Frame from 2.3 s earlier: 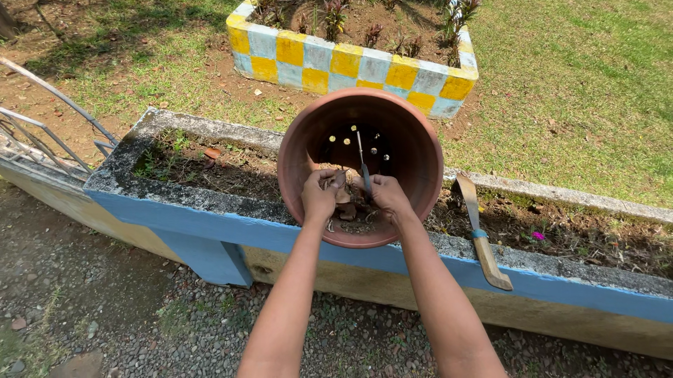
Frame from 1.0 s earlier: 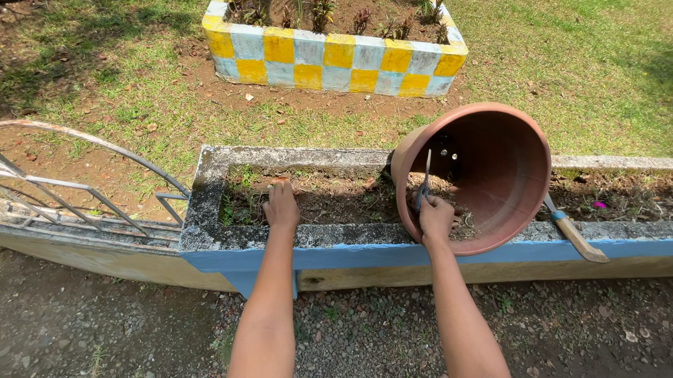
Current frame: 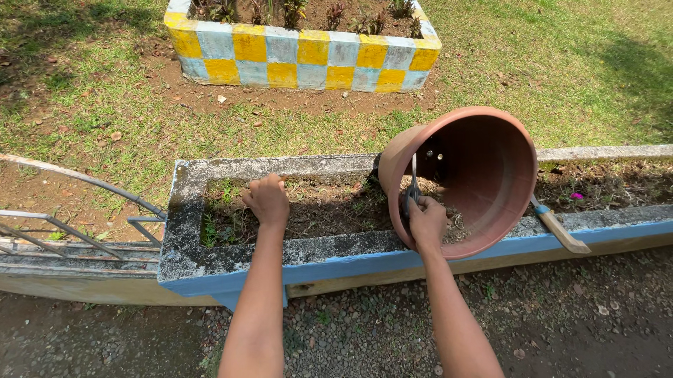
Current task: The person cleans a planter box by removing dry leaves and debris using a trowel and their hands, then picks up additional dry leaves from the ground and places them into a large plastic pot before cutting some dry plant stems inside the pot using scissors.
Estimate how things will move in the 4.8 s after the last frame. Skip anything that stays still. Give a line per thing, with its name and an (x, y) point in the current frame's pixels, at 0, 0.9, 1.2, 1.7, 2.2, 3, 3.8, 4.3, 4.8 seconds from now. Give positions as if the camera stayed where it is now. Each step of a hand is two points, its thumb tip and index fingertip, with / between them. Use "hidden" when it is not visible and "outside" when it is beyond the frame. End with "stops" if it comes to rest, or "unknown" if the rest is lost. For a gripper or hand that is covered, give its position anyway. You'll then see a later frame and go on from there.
large terracotta-colored plastic pot: (460, 183) (451, 179) (452, 181) (449, 184) (447, 181) (446, 184) (406, 149) (392, 136) (401, 146)
scissors with dark handles: (413, 188) (412, 191) (410, 191) (409, 192) (408, 190) (409, 191) (413, 175) (408, 178) (406, 177)
handful of dry brown leaves: (282, 185) (352, 186) (353, 188) (352, 184) (352, 184) hidden (397, 150) (392, 155) (386, 158)
left hand: (284, 183)/(280, 187) (352, 197)/(353, 194) (352, 201)/(354, 198) (350, 194)/(350, 193) (346, 190)/(347, 187) (343, 186)/(343, 186) (385, 141)/(384, 139) (380, 147)/(379, 145) (375, 148)/(377, 145)
right hand: (409, 200)/(412, 202) (411, 206)/(415, 207) (410, 205)/(413, 206) (409, 207)/(412, 209) (409, 204)/(409, 207) (409, 204)/(410, 206) (407, 182)/(404, 197) (400, 184)/(418, 207) (401, 180)/(402, 203)

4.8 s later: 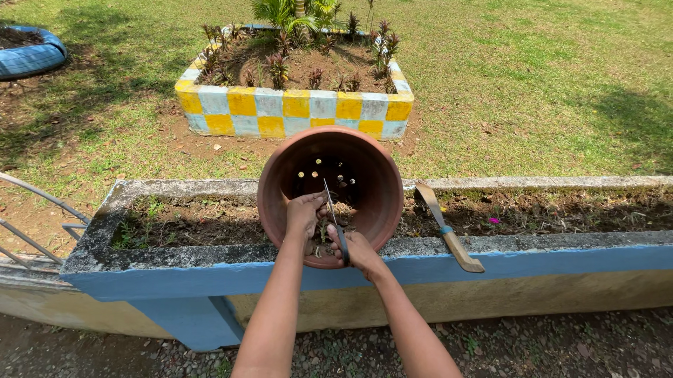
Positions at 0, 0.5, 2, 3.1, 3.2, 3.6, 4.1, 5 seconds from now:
large terracotta-colored plastic pot: (330, 195) (328, 205) (335, 203) (339, 204) (340, 204) (336, 213) stops
scissors with dark handles: (336, 224) (337, 236) (340, 237) (349, 239) (353, 238) (357, 239) (342, 248) (338, 251)
handful of dry brown leaves: (321, 207) (316, 208) (324, 214) (323, 207) (321, 206) (319, 202) (316, 198) (319, 220)
left hand: (320, 198)/(324, 195) (320, 195)/(322, 194) (330, 204)/(331, 200) (330, 203)/(328, 197) (324, 211)/(323, 203) (317, 236)/(314, 232) (318, 200)/(317, 198) (323, 219)/(324, 218)
right hand: (329, 227)/(336, 250) (327, 238)/(341, 261) (328, 239)/(342, 262) (335, 242)/(352, 267) (344, 239)/(351, 264) (347, 239)/(350, 262) (331, 252)/(343, 277) (325, 259)/(342, 279)

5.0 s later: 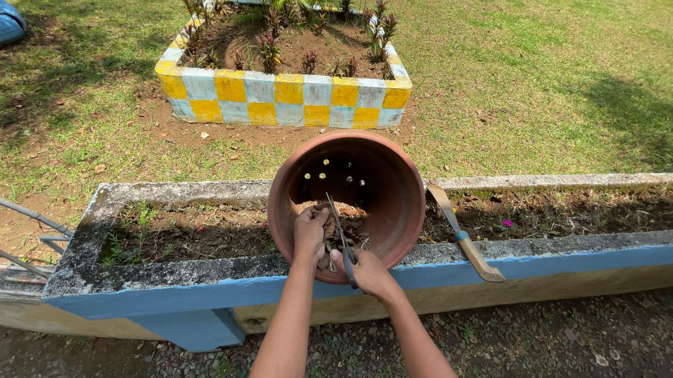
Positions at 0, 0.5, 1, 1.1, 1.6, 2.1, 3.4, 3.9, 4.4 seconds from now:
handful of dry brown leaves: (322, 211) (330, 209) (329, 212) (329, 209) (335, 216) (325, 213) (322, 210) (325, 213) (323, 208)
left hand: (326, 210)/(327, 208) (334, 209)/(333, 210) (335, 211)/(331, 214) (335, 211)/(330, 215) (338, 217)/(337, 213) (330, 211)/(331, 208) (326, 209)/(323, 203) (334, 217)/(330, 209) (329, 211)/(327, 208)
right hand: (331, 253)/(347, 272) (336, 246)/(349, 272) (335, 248)/(352, 273) (335, 247)/(349, 274) (339, 259)/(359, 280) (343, 255)/(354, 282) (331, 261)/(342, 269) (333, 256)/(355, 280) (335, 265)/(347, 282)

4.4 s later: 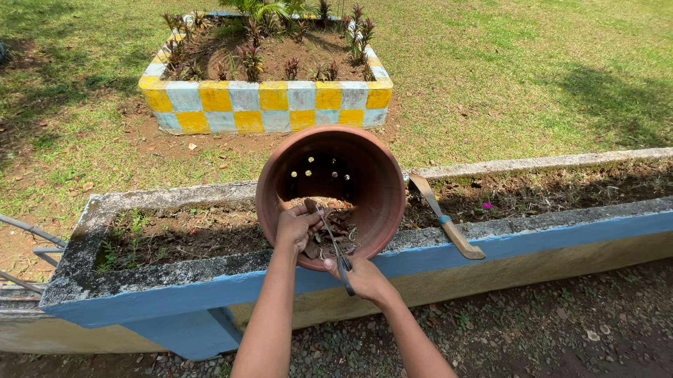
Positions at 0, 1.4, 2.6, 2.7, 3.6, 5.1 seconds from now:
scissors with dark handles: (338, 252) (340, 251) (346, 248) (344, 245) (340, 244) (362, 245)
handful of dry brown leaves: (312, 208) (312, 212) (318, 218) (317, 216) (321, 218) (330, 221)
left hand: (319, 210)/(316, 208) (322, 216)/(317, 212) (316, 207)/(320, 211) (315, 205)/(322, 207) (323, 211)/(322, 206) (333, 224)/(332, 222)
right hand: (325, 261)/(340, 277) (328, 258)/(350, 280) (332, 259)/(359, 280) (328, 259)/(357, 279) (326, 253)/(349, 274) (351, 252)/(372, 278)

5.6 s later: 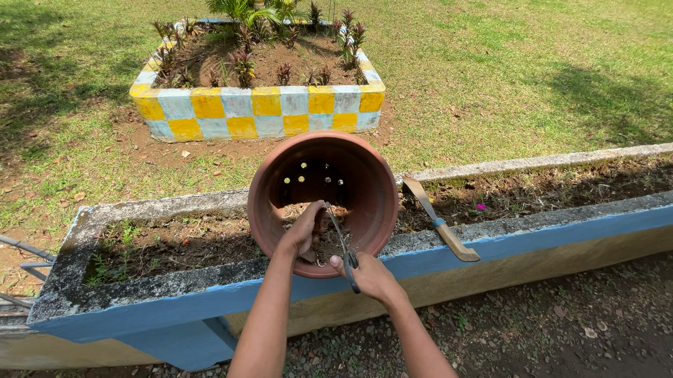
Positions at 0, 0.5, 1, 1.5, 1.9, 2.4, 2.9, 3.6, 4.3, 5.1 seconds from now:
scissors with dark handles: (345, 250) (342, 250) (342, 254) (339, 251) (334, 255) (340, 258) (340, 256) (335, 256) (332, 255) (350, 246)
left hand: (318, 206)/(326, 214) (324, 216)/(326, 209) (311, 212)/(309, 207) (322, 219)/(322, 213) (314, 213)/(310, 208) (312, 215)/(312, 209) (325, 222)/(326, 218) (320, 223)/(321, 216) (315, 221)/(312, 214) (310, 248)/(312, 236)
right hand: (331, 259)/(352, 280) (329, 255)/(344, 275) (330, 258)/(346, 282) (326, 256)/(346, 278) (324, 261)/(344, 285) (328, 263)/(346, 287) (327, 258)/(351, 281) (322, 260)/(345, 283) (320, 261)/(340, 284) (339, 249)/(359, 275)

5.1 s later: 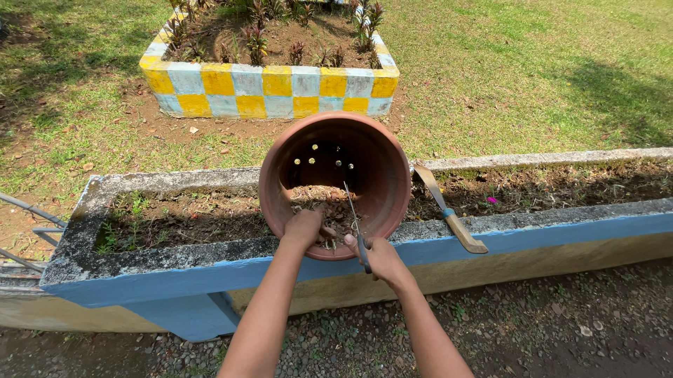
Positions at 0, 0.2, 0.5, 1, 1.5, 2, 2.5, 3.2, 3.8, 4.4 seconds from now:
scissors with dark handles: (357, 232) (360, 232) (358, 236) (354, 240) (345, 237) (346, 243) (346, 246) (341, 244) (334, 234) (367, 233)
left hand: (315, 232)/(318, 220) (310, 213)/(309, 211) (318, 214)/(306, 209) (314, 205)/(316, 206) (327, 210)/(329, 211) (327, 208)/(328, 207) (319, 205)/(322, 201) (320, 208)/(321, 204) (316, 197)/(313, 191) (320, 214)/(319, 212)
right hand: (347, 235)/(365, 262) (348, 236)/(363, 263) (345, 241)/(364, 267) (342, 242)/(357, 268) (331, 245)/(349, 264) (336, 247)/(353, 270) (335, 250)/(351, 274) (329, 250)/(350, 273) (323, 244)/(348, 263) (353, 239)/(378, 265)

